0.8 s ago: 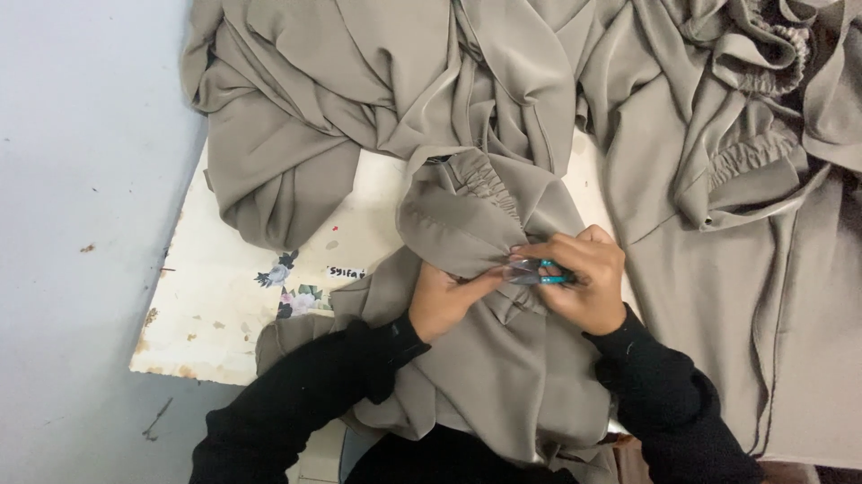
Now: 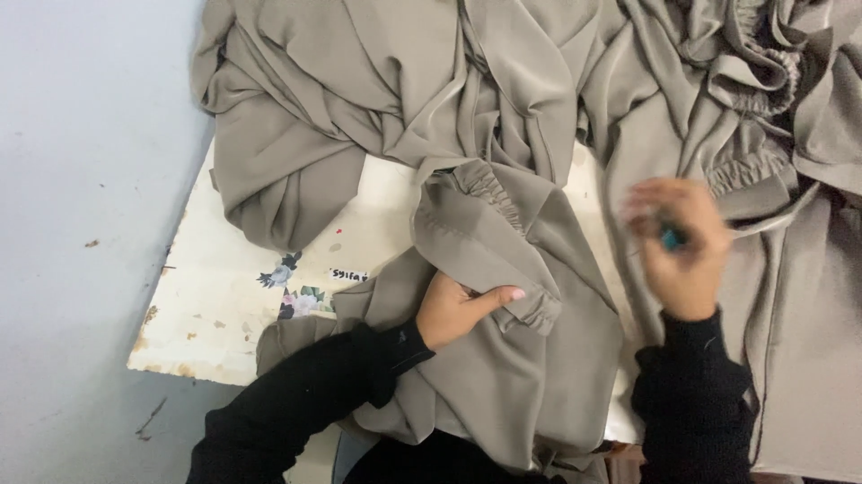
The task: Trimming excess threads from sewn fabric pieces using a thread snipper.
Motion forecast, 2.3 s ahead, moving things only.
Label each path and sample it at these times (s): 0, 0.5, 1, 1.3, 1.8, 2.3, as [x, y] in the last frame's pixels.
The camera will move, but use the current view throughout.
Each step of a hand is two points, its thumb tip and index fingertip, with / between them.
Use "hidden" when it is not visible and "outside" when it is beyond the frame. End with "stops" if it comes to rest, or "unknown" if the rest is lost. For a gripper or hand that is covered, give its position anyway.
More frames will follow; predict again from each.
teal thread snipper: [669, 238] [581, 265] [637, 234] [593, 260] [567, 259] [561, 252]
left hand: [517, 290]/[514, 273] [517, 282]/[511, 247] [516, 284]/[507, 251] [517, 291]/[507, 258] [481, 251]/[495, 260] [501, 256]/[489, 266]
right hand: [642, 215]/[629, 213] [530, 262]/[536, 265] [616, 223]/[619, 208] [566, 247]/[560, 235] [541, 254]/[540, 246] [535, 252]/[551, 236]

